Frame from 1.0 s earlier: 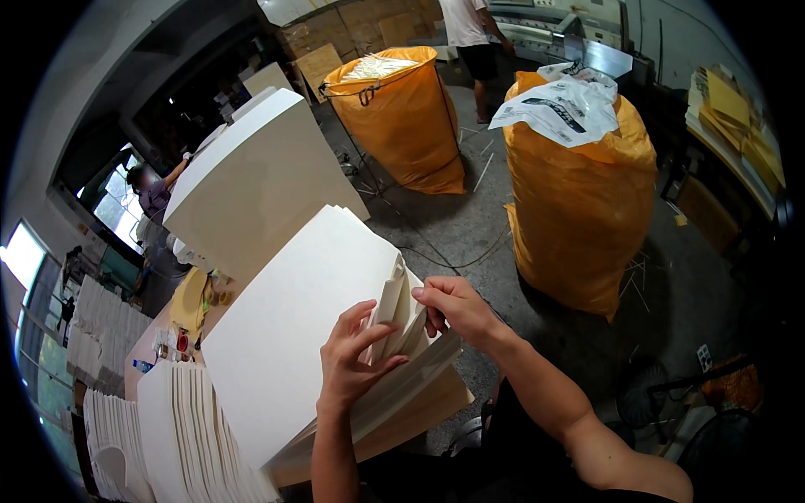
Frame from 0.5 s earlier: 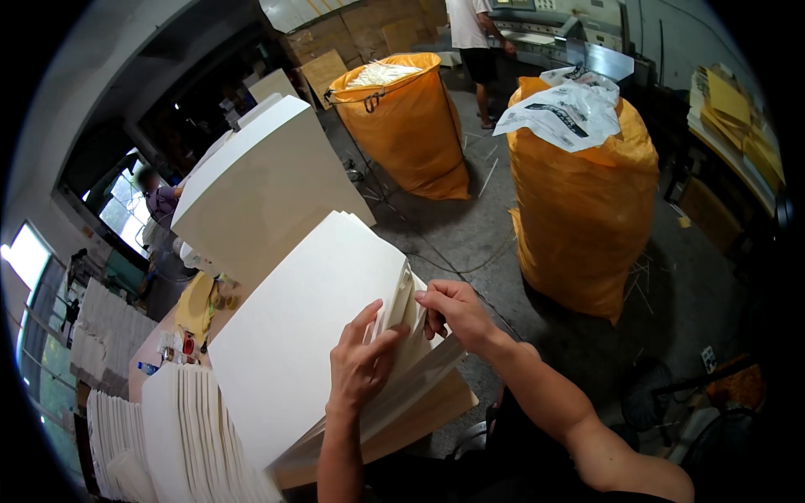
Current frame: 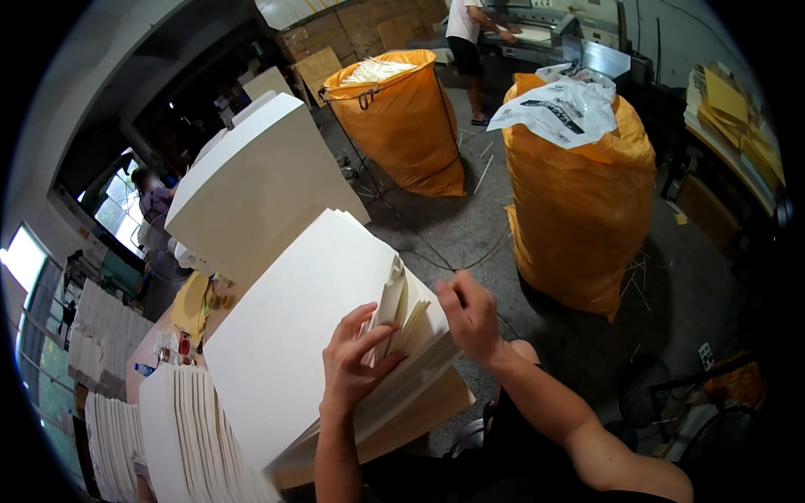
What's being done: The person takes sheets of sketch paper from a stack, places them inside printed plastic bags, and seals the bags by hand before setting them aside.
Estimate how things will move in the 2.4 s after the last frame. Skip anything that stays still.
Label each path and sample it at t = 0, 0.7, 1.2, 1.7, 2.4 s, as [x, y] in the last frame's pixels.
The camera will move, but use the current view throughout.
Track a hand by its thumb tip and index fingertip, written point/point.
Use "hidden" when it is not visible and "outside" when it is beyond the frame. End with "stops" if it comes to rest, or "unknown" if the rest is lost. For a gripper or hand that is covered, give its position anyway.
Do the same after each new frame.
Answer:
left hand: [403, 355]/[395, 327] [395, 353]/[389, 317] [384, 349]/[380, 315] [402, 360]/[402, 333] [405, 358]/[414, 335]
right hand: [438, 293]/[449, 303] [428, 338]/[427, 328] [421, 303]/[436, 316] [415, 295]/[429, 315] [428, 357]/[430, 344]

